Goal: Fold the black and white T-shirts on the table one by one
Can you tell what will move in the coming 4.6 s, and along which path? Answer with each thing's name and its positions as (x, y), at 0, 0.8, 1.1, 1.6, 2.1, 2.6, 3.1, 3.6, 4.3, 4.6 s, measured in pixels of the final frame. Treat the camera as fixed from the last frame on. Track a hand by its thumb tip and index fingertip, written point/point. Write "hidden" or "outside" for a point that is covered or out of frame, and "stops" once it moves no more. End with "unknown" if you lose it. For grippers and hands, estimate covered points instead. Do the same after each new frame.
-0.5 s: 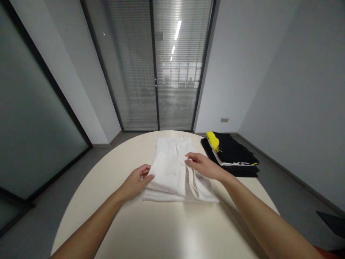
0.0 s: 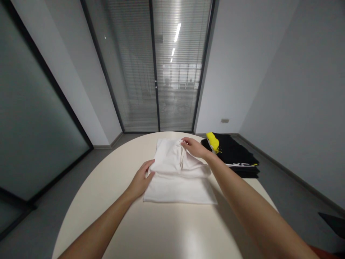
white T-shirt: (178, 171) (176, 169) (177, 168) (177, 193) (179, 197) (180, 198) (179, 197) (179, 193) stops
left hand: (154, 171)/(155, 160) (158, 183)/(160, 176) (160, 201)/(163, 193) outside/(163, 255) (156, 170)/(156, 164) (152, 169)/(149, 162) (158, 167)/(157, 163) (157, 161)/(161, 157) (155, 152)/(154, 146) (155, 158)/(154, 149)
right hand: (181, 142)/(180, 144) (181, 200)/(177, 191) (189, 200)/(185, 199) outside/(192, 255) (191, 204)/(182, 187) (195, 165)/(196, 164) (187, 167)/(188, 161) (188, 161)/(190, 159) (191, 150)/(189, 147) (195, 153)/(197, 148)

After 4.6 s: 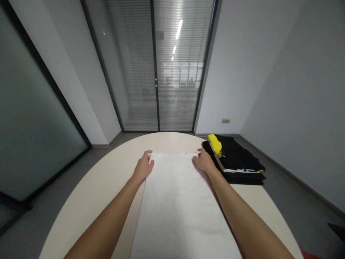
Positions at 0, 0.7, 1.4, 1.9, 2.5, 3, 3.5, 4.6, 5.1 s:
white T-shirt: (178, 201) (178, 199) (178, 198) (180, 197) (178, 196) (178, 196) (179, 196) (175, 177) (175, 177)
left hand: (153, 161)/(152, 152) (150, 161)/(152, 159) (153, 161)/(154, 154) (168, 172)/(163, 161) (168, 175)/(164, 163) (165, 184)/(165, 172) (150, 175)/(149, 169) (151, 174)/(153, 164) (148, 187)/(155, 179)
right hand: (195, 157)/(197, 151) (196, 156)/(198, 160) (195, 154)/(194, 153) (182, 163)/(183, 155) (173, 177)/(176, 161) (175, 235)/(166, 194) outside/(156, 221) (196, 203)/(190, 188) (199, 178)/(191, 174)

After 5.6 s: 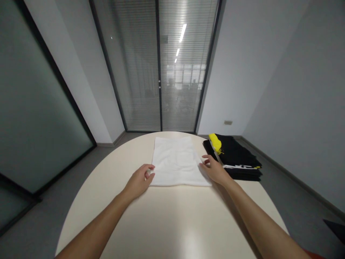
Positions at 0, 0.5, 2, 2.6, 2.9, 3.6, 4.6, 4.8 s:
white T-shirt: (177, 161) (177, 161) (175, 164) (178, 192) (178, 193) (178, 193) (178, 190) (177, 189)
left hand: (154, 173)/(155, 168) (151, 181)/(155, 172) (157, 188)/(160, 191) (164, 192)/(168, 179) (165, 186)/(167, 176) (160, 161)/(160, 155) (154, 156)/(157, 149) (156, 156)/(160, 152)
right hand: (200, 164)/(201, 157) (208, 180)/(201, 169) (192, 192)/(188, 195) (181, 197)/(174, 190) (182, 179)/(180, 168) (185, 164)/(185, 161) (193, 156)/(190, 150) (195, 156)/(190, 151)

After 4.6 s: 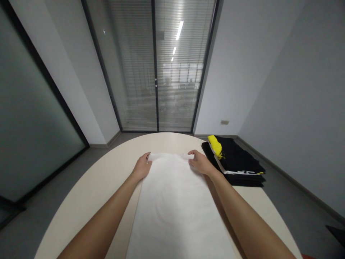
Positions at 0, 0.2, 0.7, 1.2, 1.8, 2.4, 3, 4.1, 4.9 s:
white T-shirt: (176, 202) (175, 201) (178, 208) (181, 232) (177, 237) (178, 230) (175, 192) stops
left hand: (150, 162)/(152, 154) (151, 162)/(156, 157) (156, 161)/(155, 159) (144, 195)/(149, 188) outside/(144, 243) (146, 193)/(141, 193) (147, 173)/(144, 166) (150, 197)/(147, 176) (146, 201)/(144, 202)
right hand: (191, 161)/(189, 154) (194, 162)/(189, 156) (200, 167)/(194, 163) (215, 193)/(204, 187) (222, 255)/(207, 244) (203, 190)/(209, 195) (199, 169)/(199, 164) (182, 220)/(178, 206) (179, 215)/(177, 215)

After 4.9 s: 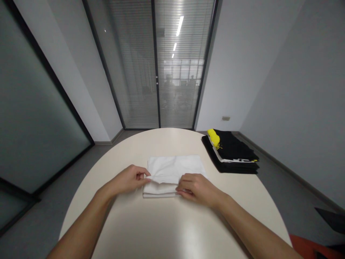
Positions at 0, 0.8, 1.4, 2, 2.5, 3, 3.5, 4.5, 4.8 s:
left hand: (151, 181)/(150, 183) (149, 191)/(145, 188) (152, 195)/(157, 186) (149, 187)/(157, 186) (150, 191)/(156, 188) (151, 193)/(153, 189) (152, 181)/(152, 183) (150, 160)/(149, 160) (151, 159)/(149, 160)
right hand: (180, 193)/(178, 194) (186, 193)/(182, 193) (195, 190)/(190, 185) (202, 186)/(193, 181) (204, 187)/(199, 183) (204, 195)/(199, 186) (208, 193)/(197, 186) (199, 160)/(199, 156) (199, 155)/(197, 158)

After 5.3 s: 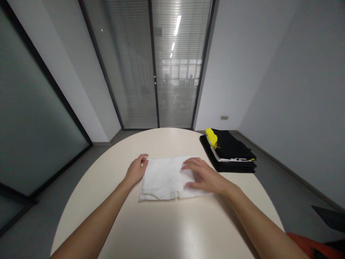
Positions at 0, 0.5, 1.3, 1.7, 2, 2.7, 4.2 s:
white T-shirt: (175, 178) (174, 176) (174, 177) (171, 179) (179, 183) (187, 185) (227, 143)
left hand: (148, 160)/(149, 157) (166, 203)/(169, 192) (161, 174)/(164, 168) (152, 165)/(152, 165) (159, 185)/(152, 190) (177, 203)/(180, 177) (164, 179)/(163, 168)
right hand: (187, 183)/(183, 169) (184, 195)/(180, 189) (191, 197)/(178, 187) (198, 181)/(192, 180) (206, 162)/(204, 161) (194, 164)/(200, 171) (225, 129)/(229, 127)

